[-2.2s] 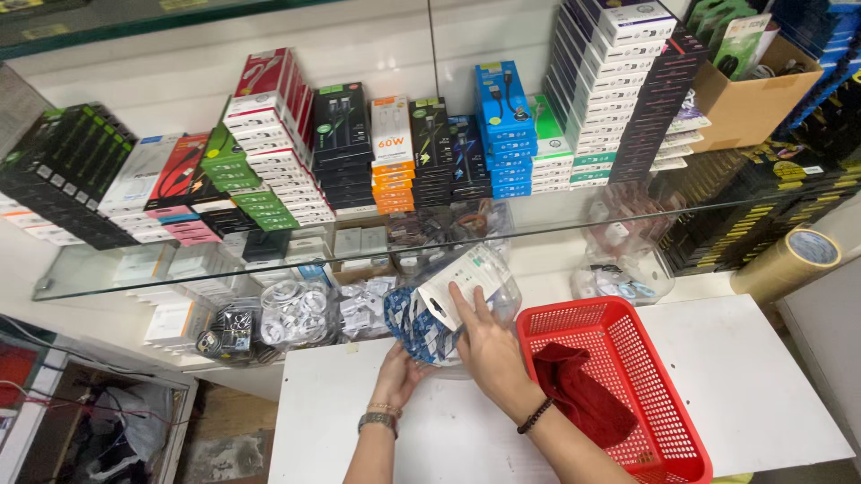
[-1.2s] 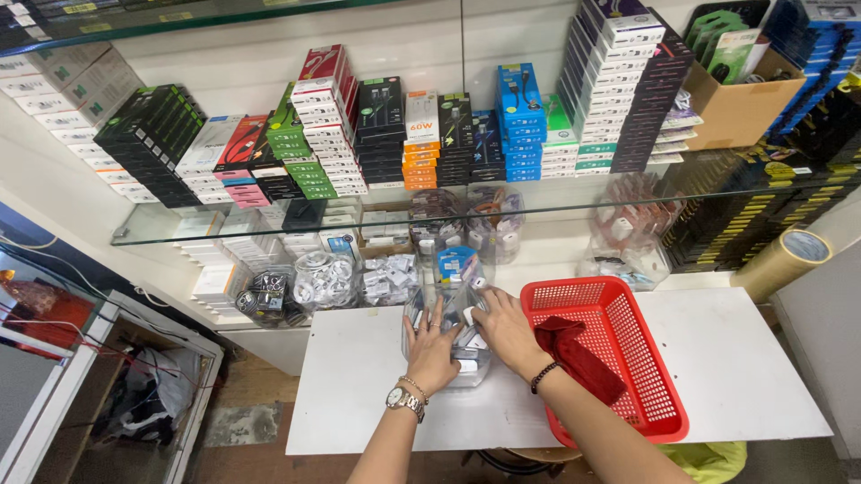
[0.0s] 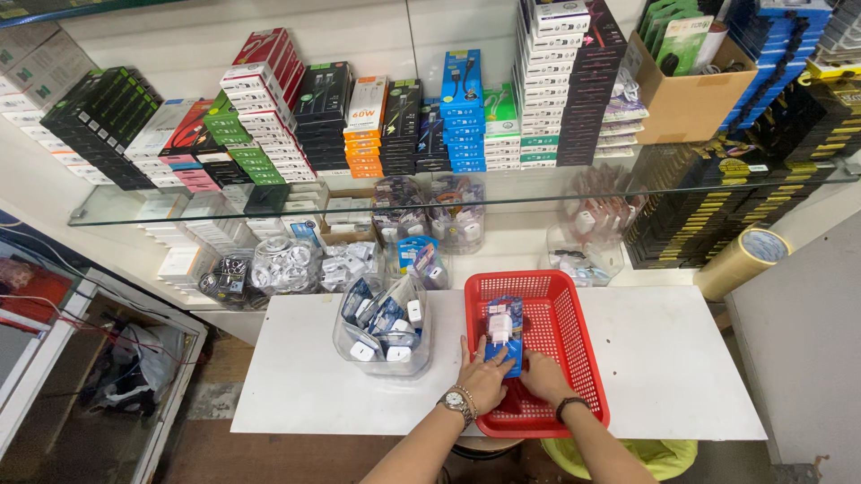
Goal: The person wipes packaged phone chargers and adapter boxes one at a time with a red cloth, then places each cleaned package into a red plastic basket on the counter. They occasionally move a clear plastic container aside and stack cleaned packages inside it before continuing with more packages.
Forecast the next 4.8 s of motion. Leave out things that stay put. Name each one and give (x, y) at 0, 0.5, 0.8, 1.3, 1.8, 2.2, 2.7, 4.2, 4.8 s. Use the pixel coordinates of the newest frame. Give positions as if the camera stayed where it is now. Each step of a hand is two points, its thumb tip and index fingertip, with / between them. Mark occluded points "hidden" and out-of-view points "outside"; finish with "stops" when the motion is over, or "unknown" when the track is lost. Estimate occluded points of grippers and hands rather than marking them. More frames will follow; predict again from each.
clear plastic container: (382, 327) (382, 327) (368, 329) (379, 335) (362, 337) stops
red cloth: (527, 382) (548, 290) (459, 331) (426, 392) (428, 375) stops
blue charger package: (503, 336) (502, 359) (475, 357) (475, 357) (475, 357) (475, 357) hidden hidden hidden
bunch of blue charger packages: hidden hidden hidden (326, 314) (244, 307) (243, 303) (458, 325) (420, 290) (464, 369)
left hand: (504, 390)/(513, 360) (498, 338)/(496, 329) (399, 306)/(396, 289) (372, 321)/(365, 298) (340, 289)/(342, 285) (340, 260)/(339, 257) (488, 271)/(466, 258) (471, 274)/(467, 263) (365, 301)/(360, 300)
right hand: (516, 367)/(518, 356) (581, 269)/(565, 267) (495, 279)/(478, 282) (424, 335)/(424, 313) (379, 295)/(400, 252) (370, 305)/(390, 264) (501, 296)/(505, 293) (481, 278)/(482, 264) (400, 348)/(396, 325)

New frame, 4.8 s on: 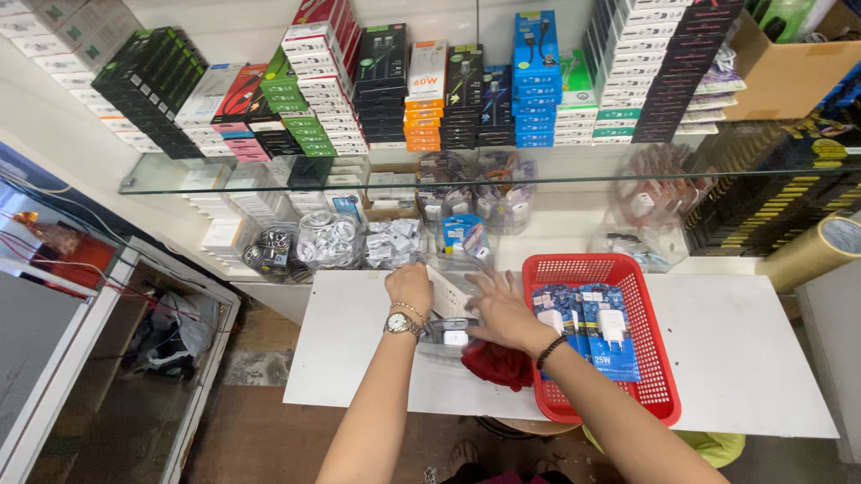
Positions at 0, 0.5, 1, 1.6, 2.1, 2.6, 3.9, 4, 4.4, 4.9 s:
blue charger package: hidden (524, 256) (561, 336) (561, 336) hidden hidden hidden hidden hidden hidden
blue charger package: (447, 293) (440, 269) (525, 234) (598, 316) (603, 323) hidden hidden hidden hidden hidden
blue charger package: hidden hidden hidden hidden hidden (427, 298) (468, 299) (472, 300) (539, 291) (552, 323)
blue charger package: hidden hidden hidden hidden hidden (459, 294) (591, 321) stops
blue charger package: hidden hidden hidden hidden hidden hidden (543, 294) (546, 312) hidden hidden
left hand: (428, 277)/(423, 276) (425, 233)/(423, 233) (535, 214)/(532, 210) (472, 308)/(449, 253) (463, 306)/(458, 288) (410, 269)/(407, 254) (423, 256)/(426, 248) (428, 254)/(428, 240) (522, 235)/(518, 228) (559, 317)/(560, 309)
right hand: (471, 326)/(465, 302) (564, 229)/(562, 220) (556, 284)/(562, 240) (606, 302)/(618, 277) (514, 283)/(517, 265) (464, 271)/(471, 265) (529, 322)/(541, 282) (548, 310)/(554, 275) (550, 329)/(552, 279) (594, 343)/(601, 311)

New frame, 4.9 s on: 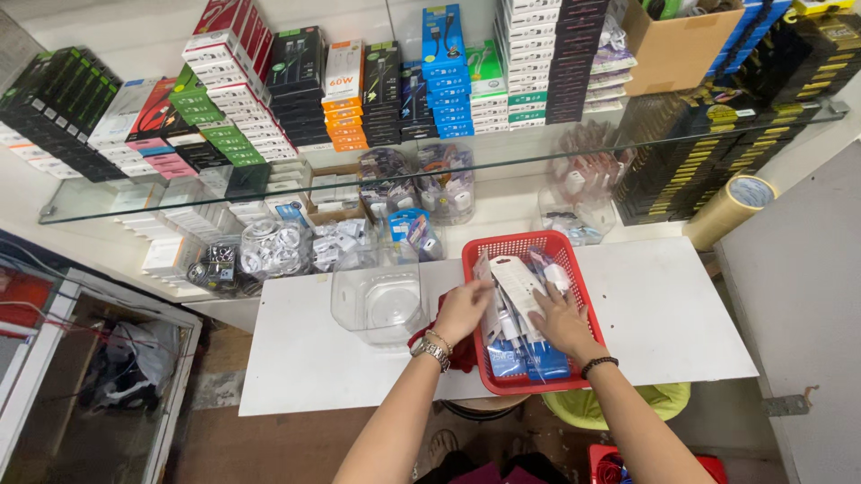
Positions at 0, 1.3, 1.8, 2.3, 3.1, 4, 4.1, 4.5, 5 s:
clear plastic container: (379, 307) (370, 293) (363, 277) (360, 258) (362, 292) (354, 291) stops
red cloth: (452, 344) (371, 302) (385, 276) (363, 248) (429, 272) (551, 255) (566, 262) (479, 243) (500, 218)
blue charger package: (487, 301) (476, 295) (476, 295) (476, 295) (476, 295) (475, 286) (482, 294) (488, 263) (485, 256)
left hand: (491, 295)/(493, 287) (339, 282)/(340, 281) (344, 286)/(369, 287) (334, 271)/(358, 272) (315, 309)/(366, 300) (497, 309)/(480, 293) (487, 301)/(478, 290) (481, 278)/(488, 270) (472, 271)/(470, 252)
right hand: (530, 316)/(534, 285) (375, 329)/(363, 300) (403, 265)/(402, 255) (376, 273)/(374, 232) (425, 272)/(427, 264) (562, 242)/(562, 235) (574, 248)/(574, 240) (480, 248)/(487, 223) (493, 222)/(498, 211)

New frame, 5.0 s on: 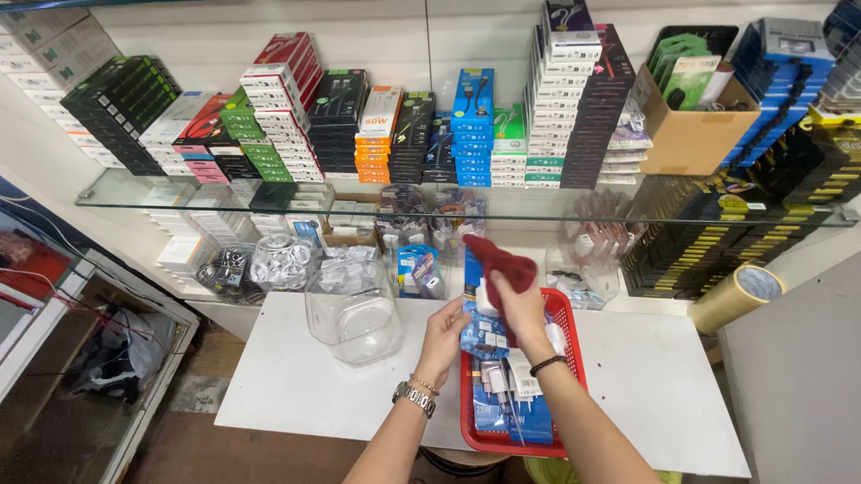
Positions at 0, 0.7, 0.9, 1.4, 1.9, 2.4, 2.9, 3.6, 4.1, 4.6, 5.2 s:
red cloth: (503, 269) (504, 267) (479, 333) (445, 296) (489, 270) (472, 330) (486, 271) (444, 302) (419, 285) (446, 298) (547, 291)
blue charger package: (483, 302) (472, 316) (428, 287) (423, 297) (454, 295) (404, 279) (395, 288) (419, 265) (358, 257) (327, 310) (359, 318)
left hand: (468, 316)/(469, 296) (473, 298)/(468, 295) (415, 265)/(416, 265) (414, 271)/(419, 264) (453, 271)/(421, 260) (409, 262)/(389, 261) (400, 277)/(388, 261) (400, 290)/(410, 256) (356, 266)/(347, 248) (330, 305)/(322, 282) (481, 303)/(470, 310)
right hand: (495, 272)/(502, 261) (488, 268)/(492, 261) (468, 322)/(470, 310) (462, 323)/(465, 283) (484, 271)/(468, 269) (461, 316)/(462, 304) (481, 248)/(491, 238) (438, 274)/(427, 271) (407, 275)/(413, 263) (441, 279)/(446, 270) (538, 279)/(546, 268)

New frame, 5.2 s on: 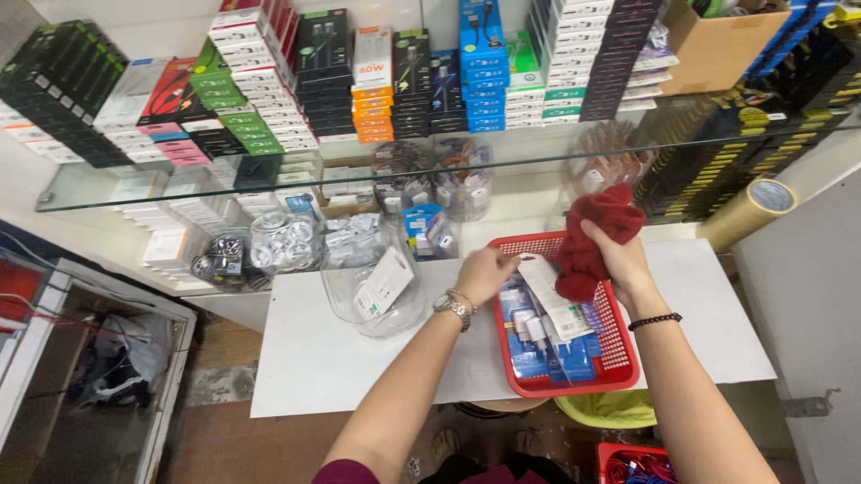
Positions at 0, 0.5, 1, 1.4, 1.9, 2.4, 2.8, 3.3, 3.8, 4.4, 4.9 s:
red cloth: (596, 237) (569, 255) (545, 235) (507, 250) (515, 224) (555, 224) (544, 248) (532, 254) (569, 242) (561, 245) (576, 236)
blue charger package: (553, 297) (548, 240) (509, 233) (504, 284) (505, 284) (513, 246) (502, 245) (486, 247) (522, 231) (371, 243) (380, 283)
left hand: (524, 258)/(510, 268) (537, 249)/(535, 244) (487, 232)/(530, 237) (476, 252)/(503, 246) (515, 278)/(515, 255) (529, 262)/(524, 232) (500, 238)/(506, 232) (483, 239)/(489, 235) (493, 259)/(498, 241) (351, 254)/(350, 247) (451, 239)/(434, 224)
right hand: (586, 225)/(590, 213) (554, 278)/(573, 240) (543, 256)/(565, 222) (504, 286)/(508, 248) (509, 228)/(510, 211) (544, 217)/(542, 207) (537, 251)/(549, 231) (538, 284)/(537, 253) (569, 213)/(574, 207) (578, 212)/(572, 209) (584, 201)/(586, 193)

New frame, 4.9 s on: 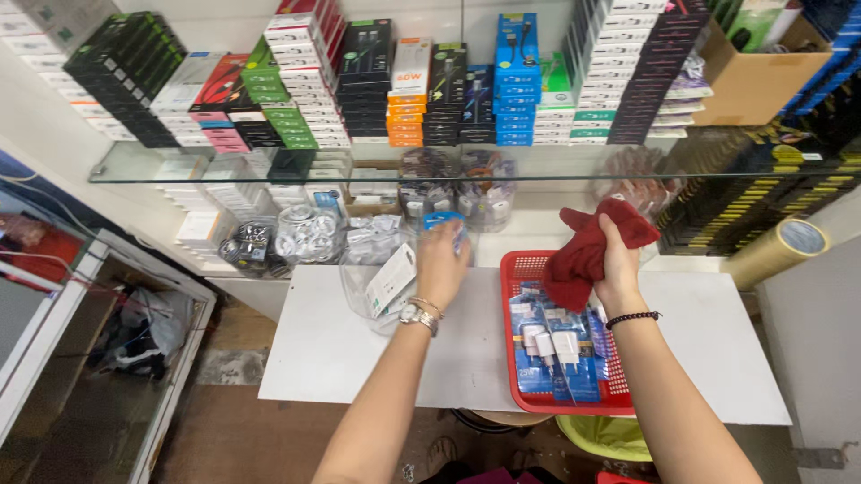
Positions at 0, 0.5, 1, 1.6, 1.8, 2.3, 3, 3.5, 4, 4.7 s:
red cloth: (593, 251) (608, 286) (560, 289) (511, 313) (573, 289) (525, 262) (591, 257) (612, 277) (526, 257) (539, 280)
blue charger package: hidden (554, 317) (517, 283) (491, 265) (485, 266) (484, 272) (396, 284) stops
blue charger package: hidden hidden hidden hidden hidden hidden (539, 346) (541, 347) (513, 260) (489, 239)
left hand: (469, 241)/(454, 225) (548, 285)/(552, 293) (507, 244)/(499, 238) (460, 250)/(489, 245) (455, 233)/(495, 236) (462, 249)/(482, 249) (421, 234)/(399, 216) (533, 305)/(531, 296) (507, 257)/(520, 258) (469, 226)/(494, 223)
right hand: (605, 217)/(607, 210) (600, 262)/(599, 250) (543, 267)/(547, 246) (523, 344)/(521, 307) (558, 277)/(553, 264) (517, 249)/(512, 238) (588, 236)/(588, 228) (603, 258)/(603, 253) (523, 266)/(540, 238) (528, 256)/(528, 248)

